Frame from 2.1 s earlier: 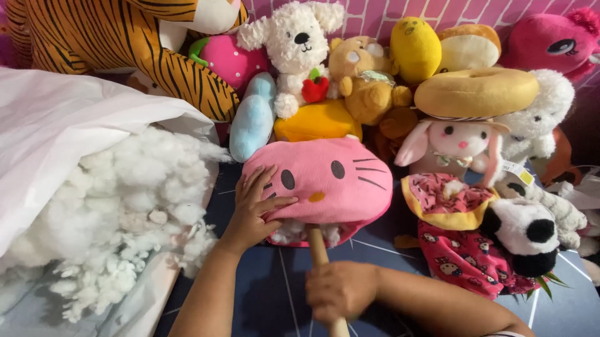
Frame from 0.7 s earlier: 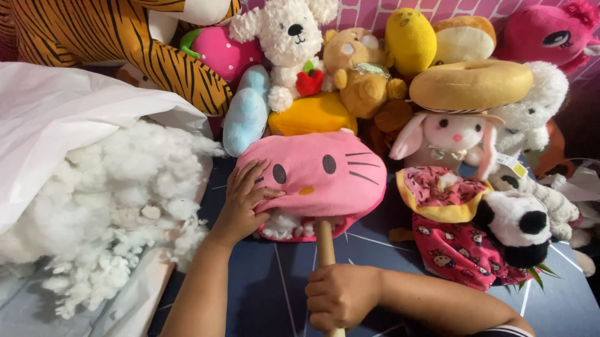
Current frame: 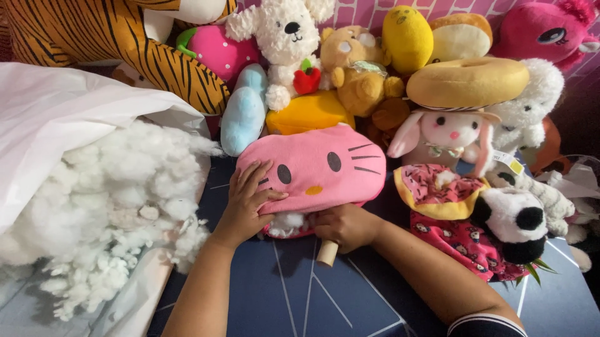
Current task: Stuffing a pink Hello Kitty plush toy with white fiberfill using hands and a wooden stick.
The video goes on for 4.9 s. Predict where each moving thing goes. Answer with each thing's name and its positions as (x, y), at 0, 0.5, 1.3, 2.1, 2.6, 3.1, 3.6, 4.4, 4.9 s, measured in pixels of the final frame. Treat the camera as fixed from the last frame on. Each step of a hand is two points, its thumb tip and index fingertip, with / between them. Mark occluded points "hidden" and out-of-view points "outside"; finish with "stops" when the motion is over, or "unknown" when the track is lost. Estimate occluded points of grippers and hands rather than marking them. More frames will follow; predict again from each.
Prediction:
pink Hello Kitty plush: (311, 178) (309, 180) (306, 188) (303, 194) (303, 198) (305, 193) (305, 198) (303, 194) (300, 192)
wooden stick: (336, 223) (323, 236) (416, 208) (358, 159) (329, 153) (289, 177) (313, 161) (347, 176) (338, 165)
left hand: (276, 210)/(286, 196) (272, 207)/(283, 193) (296, 233)/(290, 222) (290, 235)/(292, 229) (285, 230)/(286, 226) (290, 229)/(279, 230) (283, 227)/(297, 224) (279, 228)/(275, 232) (278, 226)/(278, 228)
right hand: (320, 240)/(325, 238) (311, 256)/(316, 251) (388, 230)/(385, 212) (350, 155)/(352, 142) (310, 152)/(307, 139) (271, 193)/(269, 181) (291, 164)/(287, 144) (338, 178)/(338, 158) (331, 167)/(332, 153)

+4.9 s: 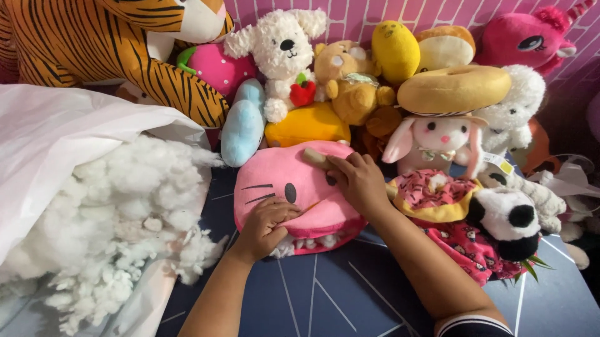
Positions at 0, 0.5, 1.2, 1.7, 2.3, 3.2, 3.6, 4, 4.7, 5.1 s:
wooden stick: (337, 168) (349, 165) (345, 164) (343, 242) (332, 290) (308, 276) (301, 271) (289, 244) (305, 255) (288, 243)
left hand: (282, 228)/(282, 230) (283, 229)/(281, 234) (287, 230)/(287, 230) (274, 225)/(284, 196) (276, 225)/(286, 207) (281, 232)/(283, 227) stops
right hand: (330, 171)/(331, 157) (343, 168)/(342, 151) (338, 165)/(339, 151) (332, 256)/(310, 234) outside/(353, 322) (313, 260)/(302, 260) (347, 320)/(332, 315) (313, 272)/(300, 269) (339, 285)/(328, 291) (313, 274)/(302, 271)

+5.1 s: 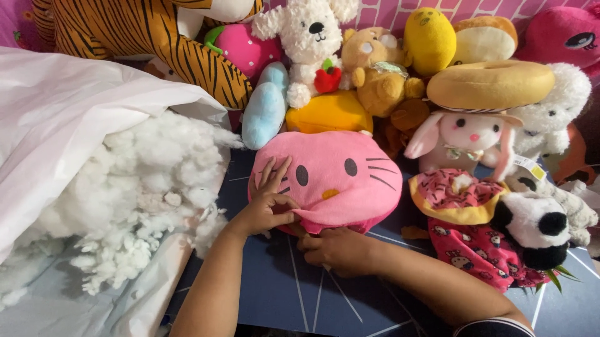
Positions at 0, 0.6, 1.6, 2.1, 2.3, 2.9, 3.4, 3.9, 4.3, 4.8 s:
wooden stick: (302, 233) (320, 246) (317, 261) (310, 235) (319, 246) (331, 233) (337, 246) (327, 265) (322, 256) (321, 246)
right hand: (324, 266)/(314, 262) (342, 281)/(327, 278) (351, 305)/(343, 306) (330, 268)/(324, 266) (346, 284)/(328, 278) (347, 265)/(333, 259) (361, 282)/(343, 282) (357, 312)/(358, 312) (358, 294)/(347, 299) (348, 281)/(344, 287)

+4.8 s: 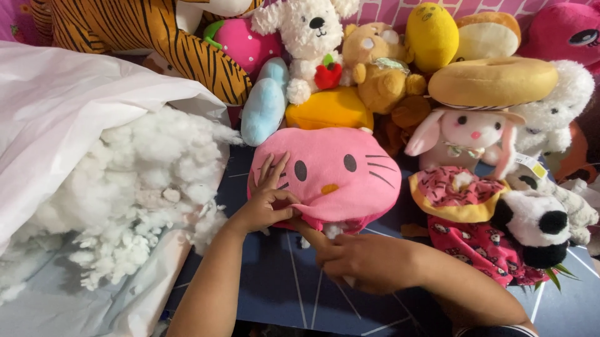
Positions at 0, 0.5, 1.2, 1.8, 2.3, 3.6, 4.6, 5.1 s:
wooden stick: (321, 243) (344, 251) (341, 255) (325, 243) (306, 260) (312, 241) (411, 169) (415, 175)
left hand: (300, 212)/(301, 210) (299, 210)/(301, 210) (300, 211)/(301, 209) (300, 211)/(300, 210) (300, 212)/(301, 209) (300, 212)/(301, 210) (275, 166)/(259, 160) (267, 176)/(250, 164)
right hand: (347, 278)/(343, 284) (381, 292)/(366, 294) (381, 295)/(367, 299) (349, 275)/(338, 278) (347, 301)/(329, 297) (331, 272)/(325, 271) (391, 207)/(394, 194) (396, 213)/(399, 200)

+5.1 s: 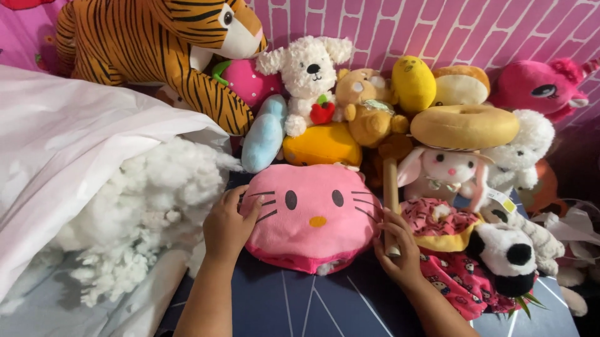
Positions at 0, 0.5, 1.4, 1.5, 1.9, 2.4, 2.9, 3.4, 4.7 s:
wooden stick: (391, 206) (392, 219) (386, 220) (386, 219) (384, 218) (381, 228) stops
clump of white fiberfill: hidden hidden hidden hidden hidden hidden (185, 201) (295, 293) (306, 295)
left hand: (260, 201)/(245, 189) (189, 253)/(185, 245) (159, 175)/(169, 142) (159, 173)/(180, 162) (191, 185)/(196, 171) (171, 207)/(161, 163) (154, 175)/(144, 168) (181, 198)/(185, 159) (278, 211)/(270, 187)
right hand: (377, 239)/(379, 227) (400, 241)/(388, 230) (374, 254)/(375, 231) (374, 255)/(374, 231) (369, 252)/(377, 230) (253, 215)/(256, 180) (203, 210)/(186, 195) (322, 299)/(299, 293) (331, 334)/outside

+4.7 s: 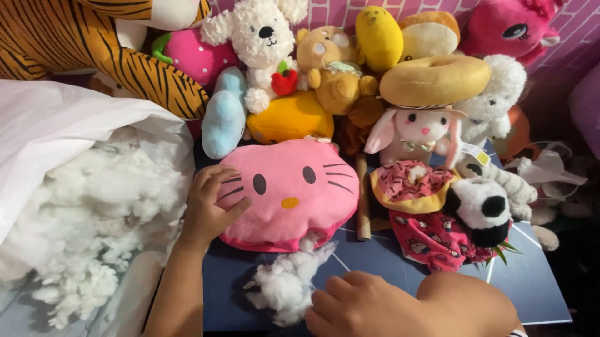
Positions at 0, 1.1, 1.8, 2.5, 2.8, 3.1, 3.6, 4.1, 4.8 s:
pink Hello Kitty plush: (286, 193) (284, 185) (288, 176) stops
clump of white fiberfill: (286, 281) (287, 242) (279, 217) (280, 215) (280, 217) (281, 218) (282, 216) (280, 217) (292, 220)
left hand: (250, 197)/(237, 173) (264, 206)/(263, 217) (288, 226)/(271, 201) (274, 206)/(271, 197) (275, 206)/(270, 198) (275, 206)/(269, 199) (276, 205)/(268, 204) (273, 204)/(267, 202) (290, 214)/(280, 203)
right hand: (315, 315)/(328, 316) (297, 243)/(288, 238) (291, 216)/(290, 211) (290, 204)/(282, 198) (290, 208)/(280, 202) (290, 207)/(281, 202) (292, 206)/(287, 202) (290, 208)/(282, 203) (285, 210)/(283, 201)

